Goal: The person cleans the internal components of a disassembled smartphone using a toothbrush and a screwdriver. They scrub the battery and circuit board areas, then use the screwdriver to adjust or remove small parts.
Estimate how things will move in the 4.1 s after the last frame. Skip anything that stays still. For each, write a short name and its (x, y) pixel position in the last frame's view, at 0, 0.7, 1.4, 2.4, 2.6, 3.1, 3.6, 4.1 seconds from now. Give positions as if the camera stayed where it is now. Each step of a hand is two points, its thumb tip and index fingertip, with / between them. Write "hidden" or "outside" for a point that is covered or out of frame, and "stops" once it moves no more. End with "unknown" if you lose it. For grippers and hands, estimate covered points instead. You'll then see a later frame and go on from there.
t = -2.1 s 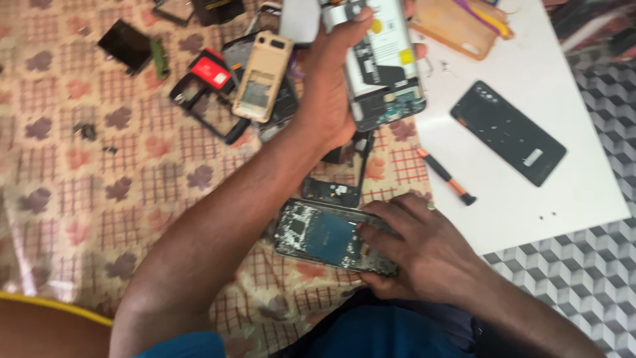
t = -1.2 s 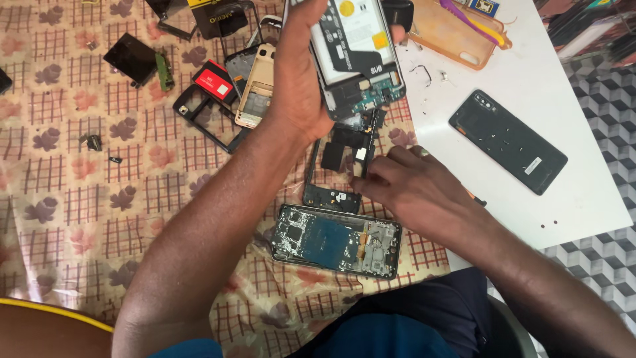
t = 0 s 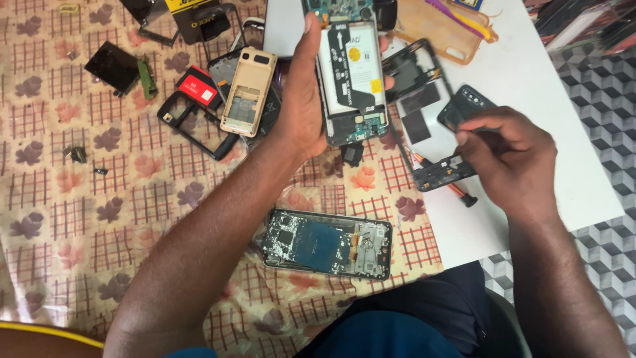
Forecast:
opened smartphone with white battery: (352, 62) (377, 81) (376, 90) (377, 94) (375, 93) (376, 91) (382, 97) (387, 93)
black plastic smartphone midframe: (427, 114) (466, 82) (385, 86) (378, 90) (376, 88) (378, 86) (384, 92) (390, 88)
left hand: (304, 23)/(372, 26) (345, 50)/(392, 50) (361, 68)/(389, 72) (375, 92)/(396, 63) (370, 88)/(396, 63) (385, 112)/(401, 67) (392, 108)/(401, 84) (382, 98)/(397, 76)
right hand: (461, 135)/(465, 128) (500, 109)/(505, 98) (369, 162)/(378, 122) (387, 190)/(408, 125) (392, 180)/(410, 123) (417, 165)/(432, 113) (422, 162)/(421, 145) (425, 163)/(419, 142)

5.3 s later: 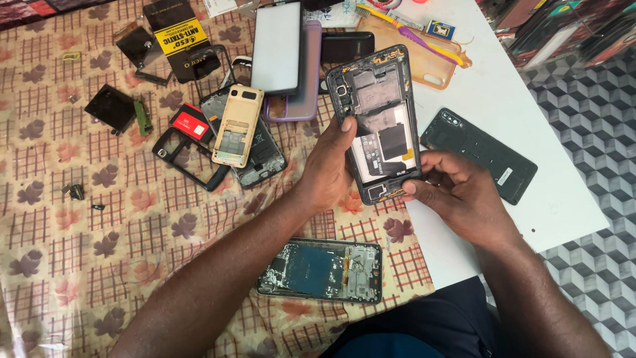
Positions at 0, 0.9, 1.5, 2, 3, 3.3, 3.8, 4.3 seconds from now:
opened smartphone with white battery: (377, 126) (394, 167) (399, 176) (397, 180) (397, 176) (396, 176) (381, 157) (389, 164)
black plastic smartphone midframe: (377, 123) (394, 164) (399, 173) (397, 177) (397, 173) (396, 174) (381, 154) (389, 161)
left hand: (346, 121)/(370, 103) (389, 149)/(400, 146) (374, 134)/(402, 155) (368, 128)/(399, 146) (393, 146)/(403, 160) (394, 146)/(401, 163) (369, 127)/(389, 133) (387, 145)/(392, 141)
right hand: (410, 188)/(407, 169) (449, 132)/(437, 120) (423, 122)/(417, 117) (423, 122)/(418, 119) (439, 112)/(422, 115) (434, 115)/(421, 119) (433, 120)/(422, 122) (425, 131)/(421, 127)

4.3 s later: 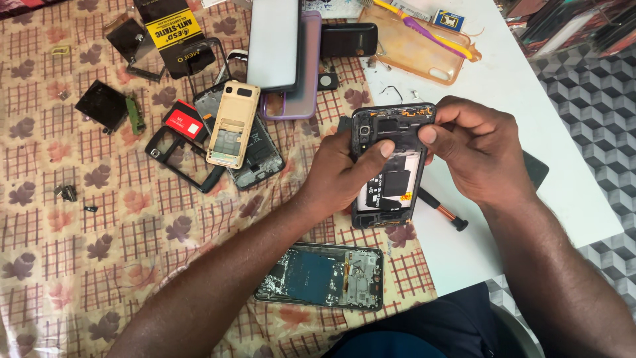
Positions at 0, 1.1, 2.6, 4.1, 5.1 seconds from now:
opened smartphone with white battery: (390, 167) (355, 129) (363, 130) (422, 159) (414, 170)
black plastic smartphone midframe: (390, 164) (355, 127) (362, 128) (422, 157) (414, 170)
left hand: (387, 148)/(392, 143) (321, 108)/(356, 86) (360, 127)/(384, 95) (398, 155)/(402, 161) (388, 163)/(401, 141)
right hand: (427, 133)/(422, 129) (409, 157)/(395, 156) (374, 236)/(377, 227) (470, 135)/(441, 127) (462, 156)/(432, 145)

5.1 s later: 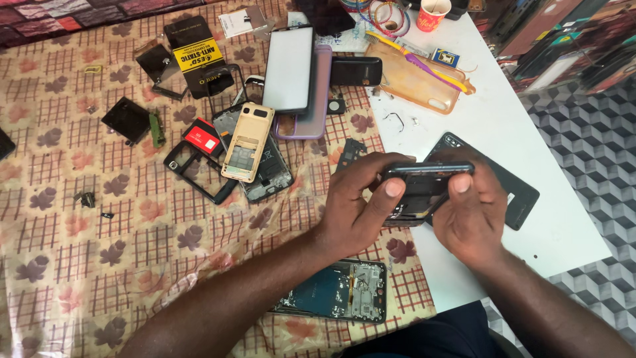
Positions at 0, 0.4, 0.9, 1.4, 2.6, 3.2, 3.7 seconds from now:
opened smartphone with white battery: (421, 191) (427, 196) (432, 199) (435, 204) (432, 200) (420, 186) (416, 180)
black plastic smartphone midframe: (421, 191) (427, 196) (432, 201) (435, 206) (452, 200) (430, 185) (421, 179)
left hand: (398, 184)/(410, 163) (401, 196)/(409, 173) (401, 209)/(417, 186) (407, 218)/(428, 183) (436, 261)/(410, 167) (426, 238)/(401, 156) (412, 230)/(393, 147)
right hand: (467, 179)/(438, 168) (468, 190)/(444, 174) (487, 202)/(440, 186) (481, 200)/(444, 188) (453, 263)/(452, 139) (426, 240)/(429, 134) (415, 232)/(423, 131)

